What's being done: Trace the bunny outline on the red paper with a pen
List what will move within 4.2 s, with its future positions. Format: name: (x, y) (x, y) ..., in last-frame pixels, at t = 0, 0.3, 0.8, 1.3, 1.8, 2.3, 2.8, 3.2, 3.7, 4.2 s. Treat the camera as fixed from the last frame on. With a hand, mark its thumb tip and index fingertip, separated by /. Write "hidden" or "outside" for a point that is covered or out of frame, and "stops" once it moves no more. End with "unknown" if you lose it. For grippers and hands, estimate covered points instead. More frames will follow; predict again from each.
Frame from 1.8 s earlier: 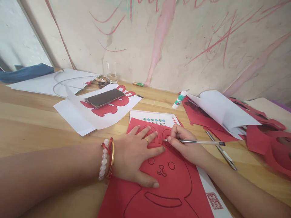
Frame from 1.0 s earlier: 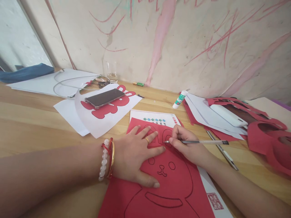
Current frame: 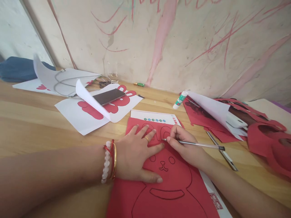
clear ballpoint pen with black end: (193, 144) (194, 144) (194, 144) (194, 144) (195, 145) (195, 144) (194, 144) (197, 141) (211, 135) (196, 132)
red paper with bunny outline: (162, 175) (162, 175) (162, 175) (162, 175) (163, 175) (163, 175) (162, 175) (162, 175) (164, 174) (182, 168)
right hand: (168, 137)/(174, 141) (168, 138)/(175, 142) (169, 138)/(175, 142) (168, 138)/(174, 142) (168, 139)/(175, 142) (168, 139)/(175, 142) (167, 139)/(174, 142) (170, 135)/(177, 140) (181, 128)/(191, 136) (172, 128)/(181, 134)

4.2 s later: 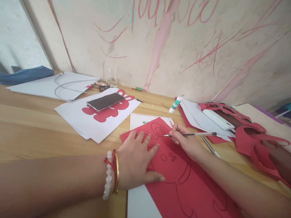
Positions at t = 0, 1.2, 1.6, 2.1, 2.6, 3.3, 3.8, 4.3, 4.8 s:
clear ballpoint pen with black end: (190, 134) (186, 142) (187, 143) (187, 142) (187, 143) (197, 133) (190, 135) (189, 141) (186, 144)
red paper with bunny outline: (178, 168) (180, 169) (180, 169) (180, 169) (180, 169) (181, 169) (186, 160) (180, 153) (180, 154)
left hand: (166, 181)/(157, 147) (165, 180)/(156, 149) (164, 179)/(156, 149) (164, 179)/(156, 149) (164, 180)/(156, 150) (152, 170)/(155, 148) (161, 173)/(151, 155) (157, 170)/(154, 152) (156, 171)/(154, 151)
right hand: (169, 131)/(177, 136) (163, 137)/(171, 140) (164, 137)/(171, 141) (165, 137)/(172, 140) (164, 138)/(171, 140) (174, 128)/(182, 134) (168, 131)/(176, 136) (166, 135)/(174, 139) (164, 138)/(170, 141)

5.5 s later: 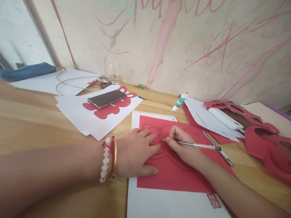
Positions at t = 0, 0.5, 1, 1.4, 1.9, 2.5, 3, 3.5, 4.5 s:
clear ballpoint pen with black end: (191, 144) (192, 145) (192, 145) (192, 145) (192, 145) (193, 145) (204, 135) (192, 134) (191, 146)
red paper with bunny outline: (184, 154) (184, 154) (184, 154) (183, 154) (184, 154) (184, 154) (184, 154) (174, 143) (173, 144)
left hand: (158, 171)/(158, 149) (157, 172)/(158, 148) (158, 173)/(159, 148) (156, 173)/(158, 148) (155, 173)/(158, 148) (155, 173)/(158, 147) (155, 174)/(158, 148) (163, 175)/(155, 150) (161, 173)/(159, 150)
right hand: (166, 138)/(174, 142) (166, 139)/(174, 142) (166, 139)/(174, 143) (167, 139)/(174, 142) (167, 139)/(174, 142) (167, 139)/(174, 142) (177, 129)/(187, 136) (170, 130)/(178, 135) (166, 139)/(173, 143)

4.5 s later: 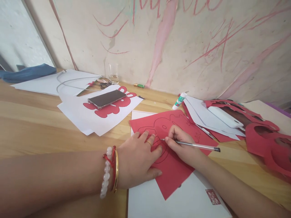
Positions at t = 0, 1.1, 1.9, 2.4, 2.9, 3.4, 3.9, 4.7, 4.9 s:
clear ballpoint pen with black end: (191, 144) (196, 138) (194, 129) (196, 148) stops
red paper with bunny outline: (173, 142) (173, 142) (163, 133) stops
left hand: (161, 171)/(159, 149) (159, 170)/(157, 151) (162, 174)/(157, 161) (160, 170)/(155, 164) (158, 169)/(152, 164) (159, 171)/(152, 163) (159, 172)/(153, 162) (153, 150)/(156, 150) (154, 149)/(158, 147)
right hand: (166, 138)/(173, 141) (172, 131)/(180, 137) (172, 126)/(181, 131) (168, 140)/(176, 144) stops

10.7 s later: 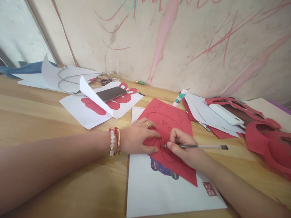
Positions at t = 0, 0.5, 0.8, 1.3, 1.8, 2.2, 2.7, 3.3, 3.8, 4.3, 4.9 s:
clear ballpoint pen with black end: (196, 147) (195, 147) (196, 145) (201, 144) (191, 143) stops
red paper with bunny outline: (164, 130) (164, 130) (164, 128) (164, 123) stops
left hand: (157, 151)/(160, 140) (157, 151)/(159, 140) (157, 151)/(160, 139) (154, 141)/(158, 133) stops
right hand: (167, 143)/(175, 146) (167, 143)/(175, 146) (168, 143)/(176, 145) (171, 138)/(180, 142) (163, 137)/(172, 141) (164, 136)/(172, 140) (163, 137)/(171, 141) (163, 138)/(171, 141) (164, 138)/(171, 141) (164, 138)/(171, 142) (164, 141)/(172, 143)

